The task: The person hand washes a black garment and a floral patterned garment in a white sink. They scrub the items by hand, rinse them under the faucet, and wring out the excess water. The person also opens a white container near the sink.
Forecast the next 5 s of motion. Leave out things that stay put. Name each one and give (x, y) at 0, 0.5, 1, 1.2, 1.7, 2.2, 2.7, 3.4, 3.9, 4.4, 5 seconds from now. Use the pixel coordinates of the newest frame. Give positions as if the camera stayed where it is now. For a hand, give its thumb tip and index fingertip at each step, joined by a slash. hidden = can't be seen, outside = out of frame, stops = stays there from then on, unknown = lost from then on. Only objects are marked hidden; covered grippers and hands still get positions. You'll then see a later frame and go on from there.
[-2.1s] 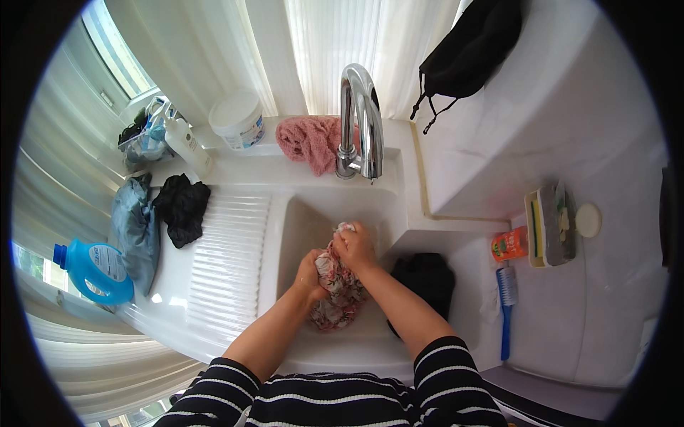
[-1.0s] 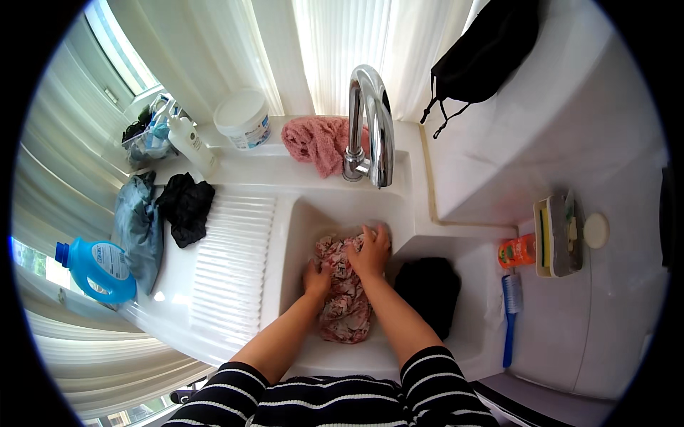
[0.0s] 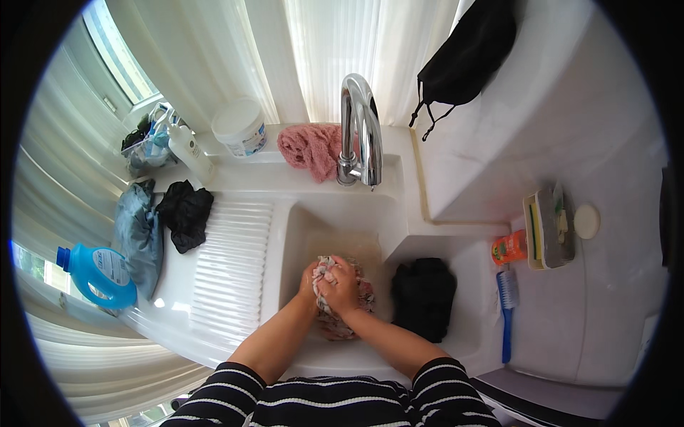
pink floral garment: (338, 299) (340, 304) (339, 296) (343, 296) (358, 260) (360, 271) (357, 273) (291, 245) (248, 278) (252, 249) (245, 284)
left hand: (320, 260)/(334, 261) (322, 254)/(333, 259) (326, 263)/(320, 269) (319, 269)/(335, 284) (337, 254)/(354, 246) (328, 251)/(356, 256) (355, 263)/(343, 248) (246, 219)/(265, 220) (225, 244)/(217, 222) (244, 221)/(236, 223) (248, 261)/(240, 252)
right hand: (329, 274)/(336, 270) (326, 273)/(332, 267) (336, 288)/(342, 269) (341, 279)/(339, 264) (383, 246)/(371, 236) (390, 248)/(365, 240) (363, 245)/(345, 245) (335, 233)/(327, 213) (254, 267)/(272, 233) (255, 228)/(262, 210) (250, 272)/(255, 254)

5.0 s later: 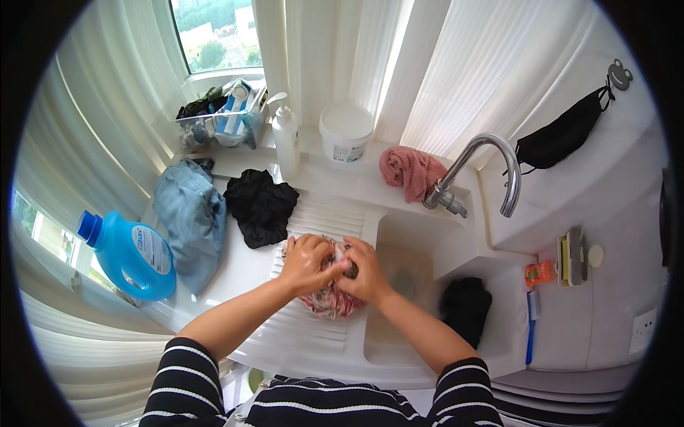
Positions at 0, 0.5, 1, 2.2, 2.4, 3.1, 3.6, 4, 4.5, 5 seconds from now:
pink floral garment: (329, 288) (331, 288) (333, 288) (331, 259) (328, 261) (332, 293) (328, 283) (334, 280) (338, 285) (338, 285)
left hand: (341, 265)/(327, 256) (337, 269)/(327, 266) (325, 287)/(320, 278) (330, 239)/(319, 238) (330, 243)/(320, 236) (332, 283)/(320, 282) (275, 229)/(294, 254) (311, 266)/(297, 244) (344, 179)/(317, 153) (350, 153)/(316, 124)
right hand: (335, 277)/(343, 259) (336, 286)/(343, 274) (327, 301)/(331, 275) (329, 262)/(334, 237) (325, 266)/(332, 243) (331, 302)/(336, 281) (376, 213)/(376, 235) (347, 194)/(355, 190) (352, 147)/(351, 138) (349, 146)/(349, 142)

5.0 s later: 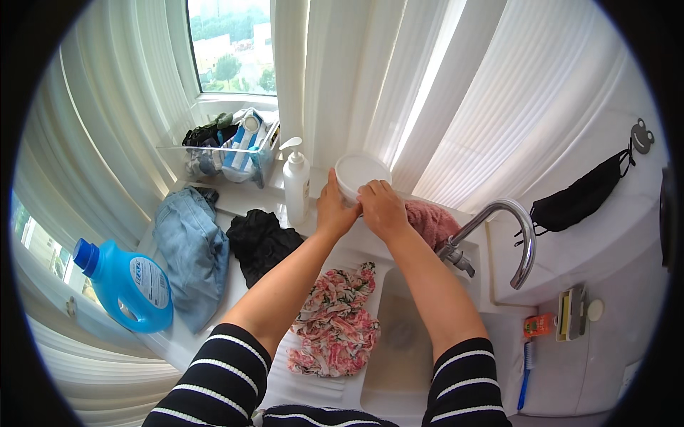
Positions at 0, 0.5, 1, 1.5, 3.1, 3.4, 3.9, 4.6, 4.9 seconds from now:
white plastic tub: (359, 192) (356, 189) (358, 201) (343, 291) (328, 328) (335, 326) (342, 295) (340, 290) (344, 267)
round white lid: (362, 175) (359, 170) (361, 182) (368, 281) (364, 326) (359, 306) (355, 274) (352, 270) (395, 224)
left hand: (362, 204)/(329, 170) (361, 203)/(330, 174) (340, 206)/(333, 191) (318, 276)/(348, 263) (320, 338)/(313, 281) (335, 341)/(318, 291) (318, 273)/(321, 265) (326, 286)/(322, 268) (314, 265)/(327, 256)
right hand: (362, 198)/(363, 194) (341, 193)/(356, 179) (344, 206)/(378, 167) (346, 309)/(380, 239) (363, 324)/(367, 290) (342, 313)/(350, 300) (343, 300)/(344, 287) (353, 285)/(356, 275) (433, 217)/(423, 217)

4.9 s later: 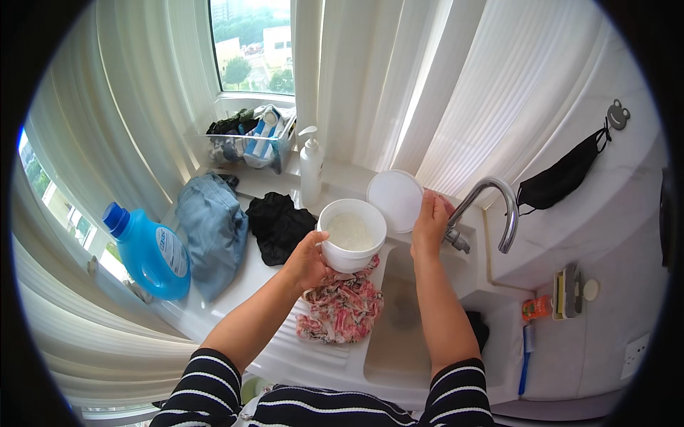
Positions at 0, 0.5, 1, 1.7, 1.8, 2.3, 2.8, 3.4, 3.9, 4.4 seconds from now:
white plastic tub: (351, 236) (366, 177) stops
round white lid: (395, 201) (422, 196) stops
left hand: (325, 234)/(336, 231) (355, 174)/(349, 178) (354, 171)/(349, 172) (350, 177)/(343, 192) (334, 189)/(330, 196) (309, 261)/(306, 251) (335, 273)/(328, 271) (338, 280)/(334, 265) (341, 259)/(340, 251) (340, 307)/(338, 294)
right hand: (428, 194)/(420, 196) (442, 210)/(438, 198) (412, 185)/(410, 185) (370, 170)/(370, 167) (375, 176)/(374, 176) (344, 271)/(344, 259) (347, 285)/(349, 278) (402, 281)/(403, 274) (370, 270)/(362, 272) (341, 317)/(341, 306)

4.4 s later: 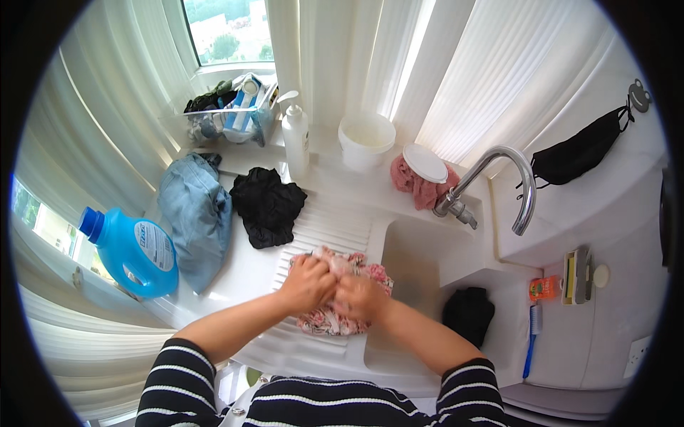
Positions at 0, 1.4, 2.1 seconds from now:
pink floral garment: (336, 294) (339, 304) (336, 268)
left hand: (336, 289)/(333, 275) (333, 286)/(321, 280) (334, 239)/(324, 234)
right hand: (338, 300)/(338, 289) (333, 305)/(335, 287) (334, 245)/(346, 230)

